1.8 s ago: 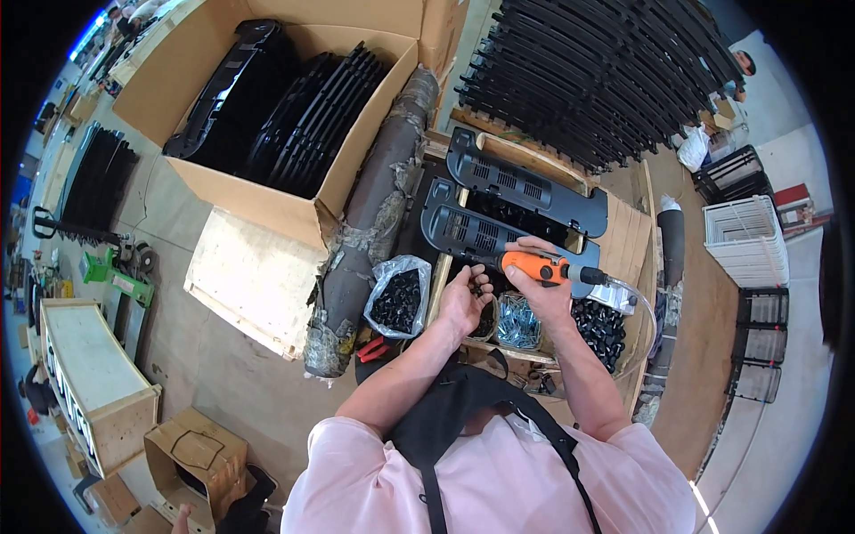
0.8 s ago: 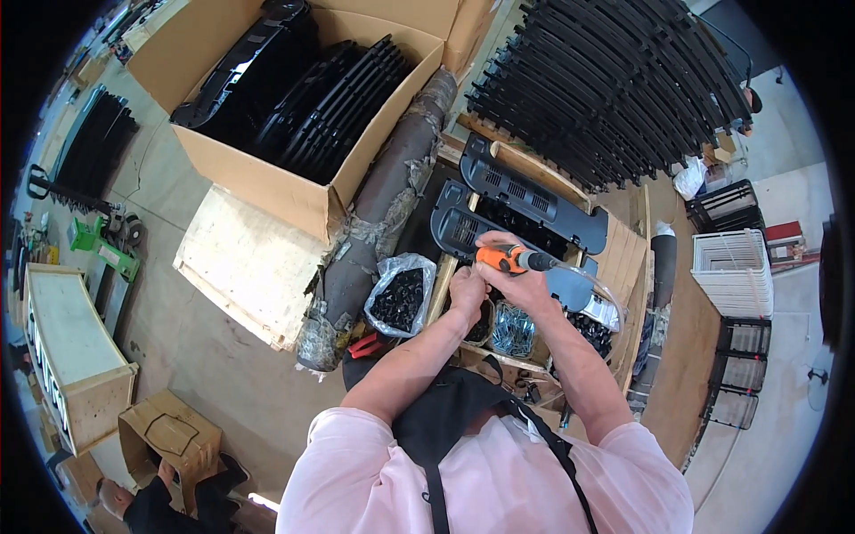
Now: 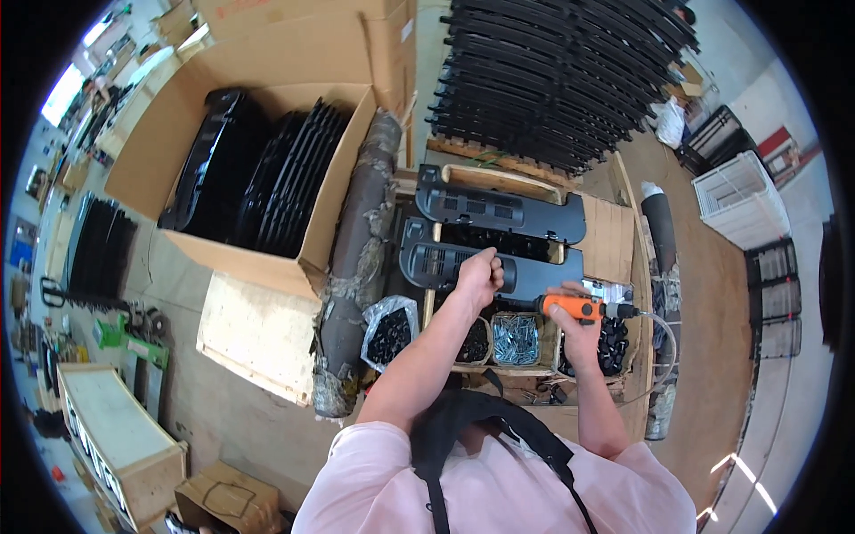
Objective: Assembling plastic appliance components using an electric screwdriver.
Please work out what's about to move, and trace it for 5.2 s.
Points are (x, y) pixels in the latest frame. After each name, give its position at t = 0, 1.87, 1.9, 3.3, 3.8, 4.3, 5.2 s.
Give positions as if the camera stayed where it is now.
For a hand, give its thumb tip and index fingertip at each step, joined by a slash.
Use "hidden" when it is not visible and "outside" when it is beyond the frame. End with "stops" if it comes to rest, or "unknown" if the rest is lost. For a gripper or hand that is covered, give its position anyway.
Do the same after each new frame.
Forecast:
orange electric screwdriver: (576, 308) (618, 279) (624, 283) (593, 348) (592, 352) (605, 345) (595, 334)
black vented plastic panel: (492, 271) (479, 292) (482, 291) (499, 293) stops
left hand: (491, 249)/(495, 255) (437, 304)/(439, 315) (443, 303)/(445, 314) (513, 313)/(524, 321) (515, 315)/(527, 321) (521, 324)/(526, 336) (531, 321)/(524, 336)
right hand: (553, 310)/(564, 286) (603, 269)/(612, 259) (610, 273)/(620, 263) (574, 347)/(586, 324) (573, 347)/(585, 326) (584, 340)/(598, 321) (573, 332)/(584, 313)

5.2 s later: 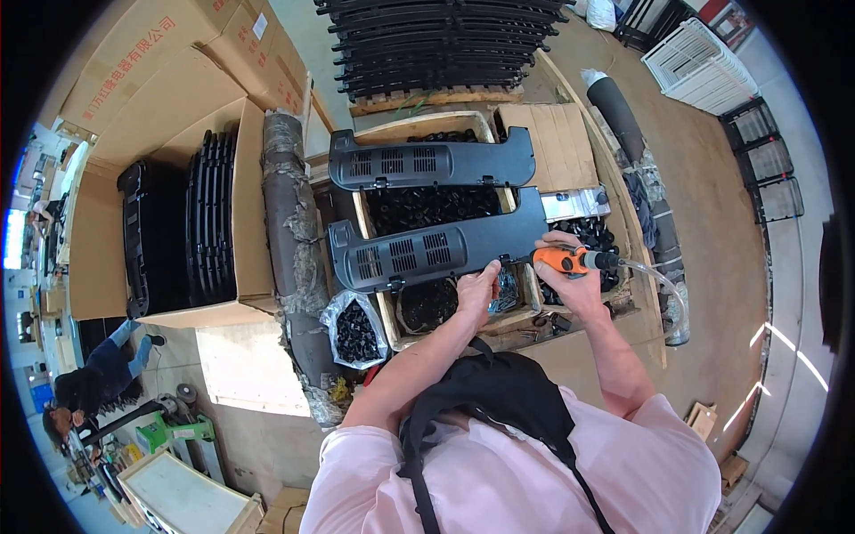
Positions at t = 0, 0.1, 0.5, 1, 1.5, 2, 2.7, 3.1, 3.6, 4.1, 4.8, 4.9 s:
orange electric screwdriver: (566, 260) (560, 259) (551, 256) (585, 268) (579, 278) (571, 280) (570, 285) (565, 273) (539, 262) (553, 249) (535, 252) (530, 252)
left hand: (497, 261)/(495, 280) (496, 261)/(494, 279) (495, 260)/(495, 279) (491, 271)/(502, 276) (489, 274)/(498, 284) (489, 272)/(502, 280) (488, 267)/(505, 273) (478, 264)/(497, 278) (476, 259)/(487, 274) (479, 255)/(490, 274) (464, 273)/(472, 274) (458, 269)/(468, 274)
right hand: (539, 266)/(546, 240) (535, 267)/(539, 244) (529, 268)/(530, 243) (559, 274)/(566, 244) (557, 284)/(563, 253) (551, 286)/(556, 257) (547, 289)/(555, 260) (538, 276)/(548, 248) (514, 272)/(519, 249) (525, 261)/(530, 229) (516, 263)/(517, 230) (512, 261)/(511, 229)

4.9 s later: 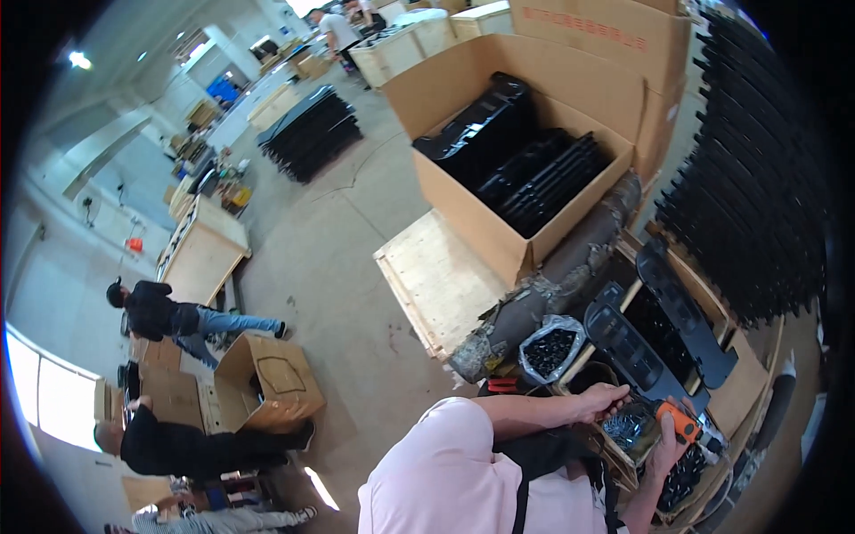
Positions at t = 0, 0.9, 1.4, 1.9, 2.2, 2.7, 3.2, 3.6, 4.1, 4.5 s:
orange electric screwdriver: (679, 422) (674, 421) (674, 407) (656, 386) (654, 379) (638, 370) (655, 366) (663, 389) (669, 394) (661, 397)
black vented plastic panel: (640, 358) (640, 358) (640, 358) (637, 355) (637, 349) (636, 346) (634, 345) (615, 348) stops
left hand: (627, 390)/(628, 400) (625, 382)/(636, 386) (608, 376)/(617, 389) (603, 351)/(607, 376) (604, 349)/(609, 375) (605, 350)/(608, 376) (609, 349)/(612, 374) (609, 370)/(616, 374) (611, 360)/(620, 374) (609, 358)/(622, 368)
right hand: (668, 415)/(684, 399) (661, 413)/(678, 395) (657, 399)/(676, 383) (637, 380)/(654, 361) (634, 376)/(650, 357) (619, 369)/(628, 353) (633, 364)/(645, 342) (645, 386)/(663, 365) (654, 388)/(669, 367) (645, 391)/(661, 369)

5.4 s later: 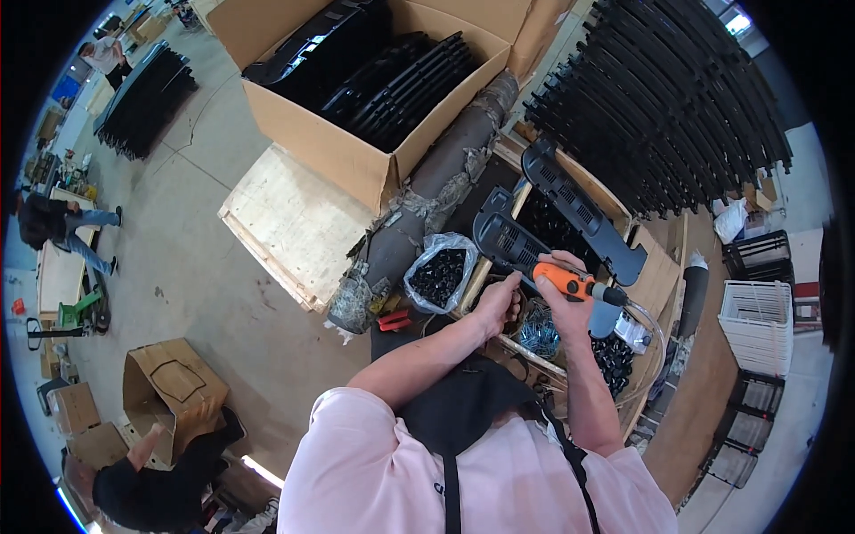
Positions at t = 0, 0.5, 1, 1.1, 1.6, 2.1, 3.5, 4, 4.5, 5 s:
orange electric screwdriver: (566, 282) (553, 274) (535, 266) (555, 271) (598, 371) (526, 405) (520, 385) stops
black vented plastic panel: (537, 259) (532, 253) (535, 257) (537, 260) (546, 273) (558, 279) (582, 223) (474, 205) (401, 247) (430, 321)
black vented plastic panel: (581, 214) (581, 214) (581, 214) (581, 214) (581, 214) (581, 214) (579, 226) (483, 211) (413, 249) (431, 330)
left hand: (517, 274)/(520, 288) (514, 268)/(518, 287) (512, 266)/(516, 289) (513, 266)/(517, 288) (507, 263)/(507, 284) (533, 294)/(530, 279) (556, 240)/(591, 205) (465, 297)/(426, 228) (417, 333)/(364, 283) (405, 347)/(437, 286)
right hand: (540, 280)/(554, 254) (528, 276)/(538, 250) (515, 274)/(521, 249) (527, 276)/(537, 248) (580, 367)/(597, 345) (530, 394)/(528, 390) (525, 388)/(523, 380) (512, 336)/(509, 321) (453, 374)/(445, 358) (534, 339)/(545, 307)

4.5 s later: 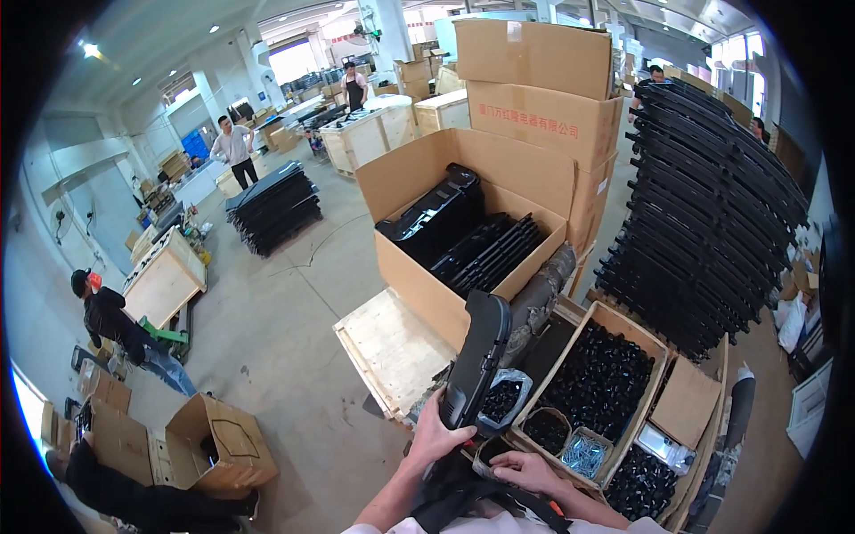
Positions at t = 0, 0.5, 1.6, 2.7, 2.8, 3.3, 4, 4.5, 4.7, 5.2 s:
black vented plastic panel: (474, 367) (484, 406) (520, 288) (517, 267) stops
black vented plastic panel: (482, 370) (483, 412) (515, 290) (510, 261) stops
black vented plastic panel: (430, 206) (430, 206) (430, 206) (430, 206) (430, 206) (435, 206) (439, 201) (505, 244) (565, 324) (584, 380)
black vented plastic panel: hidden hidden hidden hidden hidden hidden (439, 203) (507, 247) (571, 331) (589, 391)
left hand: (474, 428)/(444, 390) (463, 434)/(492, 385) (426, 408)/(429, 396) (419, 380)/(424, 373) (426, 361)/(430, 355) (430, 236)/(419, 216) (433, 220)/(419, 197) (471, 285)/(481, 266) (509, 373)/(516, 340) (520, 338)/(526, 313)
right hand: (497, 472)/(493, 462) (551, 416)/(558, 391) (517, 305)/(511, 301) (515, 342)/(512, 336) (517, 399)/(513, 394) (504, 451)/(503, 446) (501, 451)/(503, 448) (514, 341)/(547, 321) (534, 339)/(554, 328) (562, 394)/(575, 385)

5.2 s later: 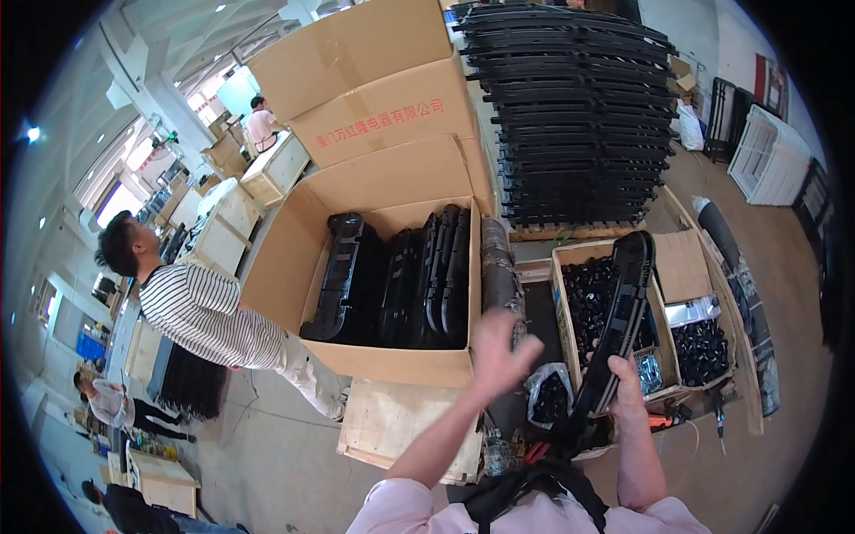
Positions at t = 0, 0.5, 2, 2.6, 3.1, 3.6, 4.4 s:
black vented plastic panel: (616, 334) (627, 348) (704, 333) (626, 317) (613, 277) (607, 271) (607, 271)
black vented plastic panel: (624, 336) (633, 352) (693, 333) (622, 323) (614, 324) stops
left hand: (530, 345)/(515, 319) (452, 299)/(434, 293) (437, 323)/(420, 303) (559, 430)/(561, 422) (560, 440)/(561, 433) (585, 423)/(586, 416) (593, 336)/(588, 316)
right hand: (612, 363)/(608, 342) (621, 382)/(619, 355) (698, 365)/(701, 320) (636, 348)/(613, 306) (620, 309)/(597, 267) (622, 319)/(603, 282) (674, 394)/(669, 376)

